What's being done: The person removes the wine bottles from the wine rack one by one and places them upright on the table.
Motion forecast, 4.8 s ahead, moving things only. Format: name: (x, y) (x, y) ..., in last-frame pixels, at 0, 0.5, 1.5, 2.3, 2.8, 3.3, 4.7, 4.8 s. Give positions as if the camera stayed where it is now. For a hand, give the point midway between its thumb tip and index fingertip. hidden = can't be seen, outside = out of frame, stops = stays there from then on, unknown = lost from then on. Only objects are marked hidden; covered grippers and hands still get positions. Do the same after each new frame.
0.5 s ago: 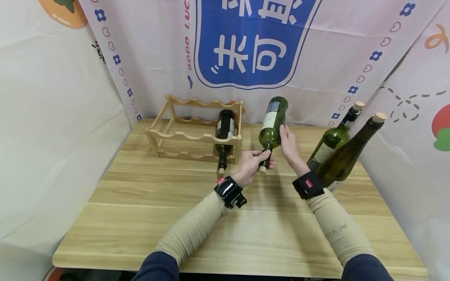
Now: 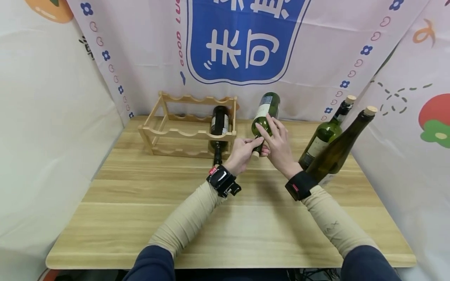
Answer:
green wine bottle with green neck: (265, 118) (264, 119) (271, 118) (275, 127) (289, 131) (298, 133) (296, 138) (296, 138)
left hand: (259, 140) (249, 126) (260, 127) (266, 135) (280, 138) (287, 139) (288, 145) (287, 146)
right hand: (255, 133) (252, 124) (271, 94) (278, 100) (293, 105) (303, 108) (296, 116) (296, 117)

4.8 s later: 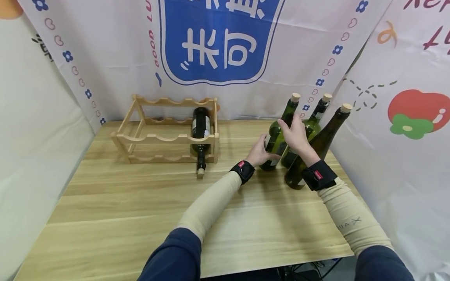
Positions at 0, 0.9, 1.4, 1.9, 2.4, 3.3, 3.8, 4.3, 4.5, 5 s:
dark olive wine bottle with black neck: (201, 135) (201, 135) (201, 135) (198, 135) (199, 135) (196, 140) (198, 146) (195, 156) (193, 160) (195, 169)
left hand: (270, 145) (230, 154) (188, 162) (193, 159) (199, 160) (194, 167) (194, 178) (189, 188) (187, 195) (185, 209)
right hand: (277, 116) (217, 123) (190, 133) (191, 138) (191, 139) (190, 139) (190, 139) (199, 150) (199, 155) (189, 161)

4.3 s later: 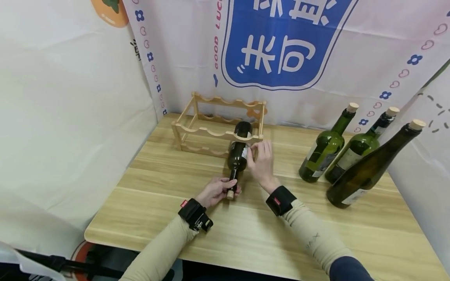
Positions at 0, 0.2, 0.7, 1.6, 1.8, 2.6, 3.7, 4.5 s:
dark olive wine bottle with black neck: (239, 153) (238, 157) (238, 166) (232, 177) (232, 178) (232, 170) (234, 159) (237, 153)
left hand: (231, 182) (229, 187) (226, 199) (220, 216) (220, 217) (221, 215) (222, 204) (226, 196)
right hand: (245, 147) (244, 153) (234, 157) (228, 168) (228, 168) (229, 161) (232, 149) (235, 143)

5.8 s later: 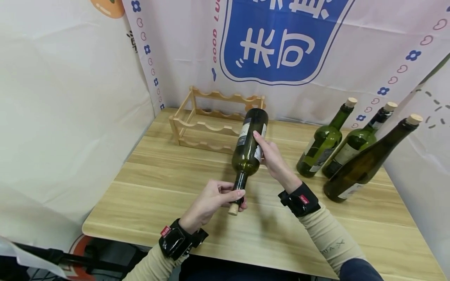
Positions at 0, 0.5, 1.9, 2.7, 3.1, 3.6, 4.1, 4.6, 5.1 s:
dark olive wine bottle with black neck: (249, 150) (257, 151) (272, 155) (276, 148) (281, 146) (282, 145) (280, 143) (277, 142) (282, 143)
left hand: (239, 194) (247, 195) (262, 196) (264, 180) (267, 168) (258, 146) (271, 149) (267, 151) (272, 152)
right hand: (246, 139) (254, 139) (269, 143) (261, 163) (263, 156) (272, 146) (275, 133) (277, 116) (283, 117)

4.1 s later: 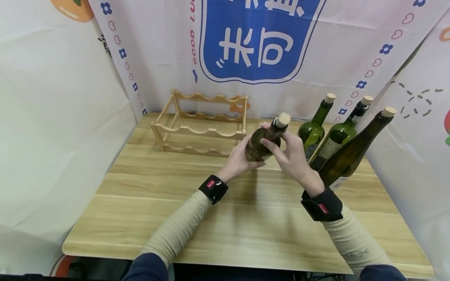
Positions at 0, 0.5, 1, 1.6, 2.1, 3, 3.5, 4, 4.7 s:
dark olive wine bottle with black neck: (264, 143) (261, 142) (265, 143) (281, 144) (290, 146) (308, 148) (316, 149) (314, 152) (314, 155)
left hand: (256, 150) (252, 152) (257, 153) (272, 153) (281, 155) (297, 156) (305, 158) (303, 162) (303, 166)
right hand: (257, 134) (259, 116) (265, 117) (282, 118) (293, 121) (313, 122) (319, 123) (314, 132) (315, 136)

